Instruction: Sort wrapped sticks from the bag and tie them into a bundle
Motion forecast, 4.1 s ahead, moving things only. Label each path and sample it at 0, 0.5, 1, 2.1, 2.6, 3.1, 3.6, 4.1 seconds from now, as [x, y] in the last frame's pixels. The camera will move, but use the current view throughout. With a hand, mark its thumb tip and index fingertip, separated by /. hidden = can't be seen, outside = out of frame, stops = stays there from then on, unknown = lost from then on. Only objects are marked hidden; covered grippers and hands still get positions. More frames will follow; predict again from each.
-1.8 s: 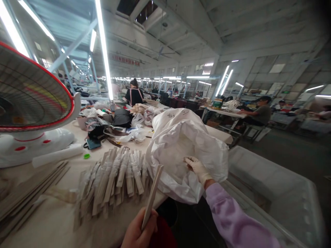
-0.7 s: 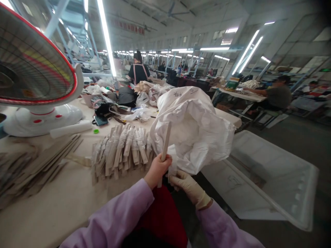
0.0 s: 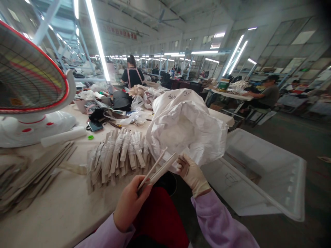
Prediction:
flat beige stick: [161, 170] [160, 171] [161, 173] [78, 174] [81, 176] stops
flat beige stick: [153, 169] [160, 177] [163, 183] [76, 178] [106, 170] [132, 164] [156, 146] [158, 152]
translucent wrapping sleeve: [171, 163] [169, 163] [172, 163] [79, 167] [82, 167] stops
translucent wrapping sleeve: hidden hidden hidden hidden hidden hidden [172, 147] [163, 172]
left hand: [151, 185]/[150, 183] [148, 187]/[148, 184] [149, 191]/[149, 186] [88, 183]/[88, 182] unknown
right hand: [183, 154]/[180, 157] [179, 156]/[178, 158] [181, 153]/[177, 157] [152, 172]/[146, 168] [186, 146]/[184, 143] [173, 150]/[177, 151] [173, 146]/[174, 148] [169, 164]/[161, 170]

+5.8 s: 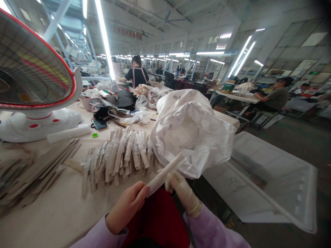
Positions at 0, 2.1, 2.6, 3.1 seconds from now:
large white sack: [191, 132] [195, 131] [202, 131] [204, 130]
left hand: [151, 186]/[146, 198] [192, 133]/[188, 131] unknown
right hand: [167, 171]/[160, 175] [201, 129]/[200, 127] [209, 128]/[206, 127] [213, 130]/[210, 130]

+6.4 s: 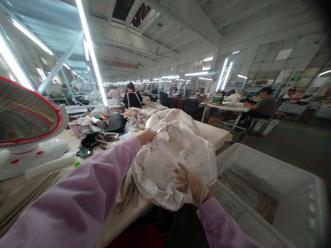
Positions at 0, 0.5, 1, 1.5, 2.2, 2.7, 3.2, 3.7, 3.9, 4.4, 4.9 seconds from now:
bunch of translucent wrapping sleeves: [175, 165] [191, 182] [184, 154] [179, 173] [178, 166] [178, 163] [179, 176] [179, 201] [179, 223] [196, 204] [185, 231]
left hand: [158, 132]/[158, 135] [153, 134]/[153, 135] [164, 144]/[162, 144] [173, 154]/[172, 154] [171, 148]/[168, 154] [179, 170]/[175, 172] [170, 158]/[168, 164] [162, 167]/[168, 168] [163, 160]/[166, 160] [167, 148]/[170, 153] [188, 161]/[190, 169]
right hand: [178, 165]/[176, 172] [190, 160]/[183, 162] [185, 150]/[183, 149] [158, 183]/[160, 186] [174, 171]/[170, 158] [180, 160]/[176, 157] [186, 159]/[187, 162] unknown

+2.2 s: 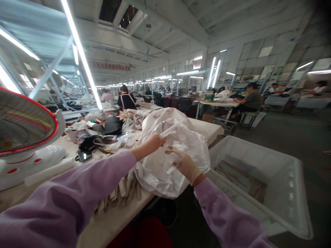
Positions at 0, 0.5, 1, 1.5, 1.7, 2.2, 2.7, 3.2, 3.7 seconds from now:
bunch of translucent wrapping sleeves: [175, 155] [175, 153] [176, 164] [177, 181] [178, 195] [191, 182] [183, 203] [219, 194] hidden
left hand: [167, 141]/[165, 146] [176, 158]/[173, 160] [168, 148]/[166, 154] [161, 156]/[166, 157] [161, 151]/[164, 151] [164, 139]/[166, 144] [183, 150]/[186, 157] [175, 168]/[173, 168] [180, 149]/[180, 153]
right hand: [171, 159]/[167, 149] [176, 150]/[172, 149] [181, 148]/[182, 152] unknown

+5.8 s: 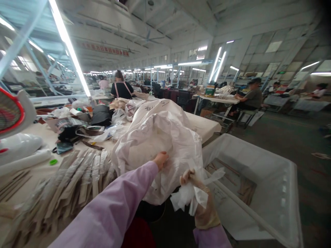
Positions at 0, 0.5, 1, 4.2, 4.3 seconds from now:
bunch of translucent wrapping sleeves: [192, 193] [179, 186] [153, 200] [189, 193] [185, 186]
left hand: [169, 156]/[169, 154] [150, 140]/[153, 134] [153, 190]/[165, 166] unknown
right hand: [191, 177]/[193, 172] [178, 167]/[176, 166] [156, 177]/[152, 169] [188, 174]/[188, 164] [186, 161]/[185, 154]

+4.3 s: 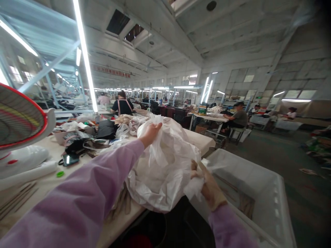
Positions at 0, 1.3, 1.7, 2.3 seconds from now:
bunch of translucent wrapping sleeves: [195, 185] [183, 190] [169, 187] [164, 179]
right hand: [194, 165]/[192, 161] [172, 182]/[163, 179] [168, 169]/[166, 170] [161, 162]/[157, 166]

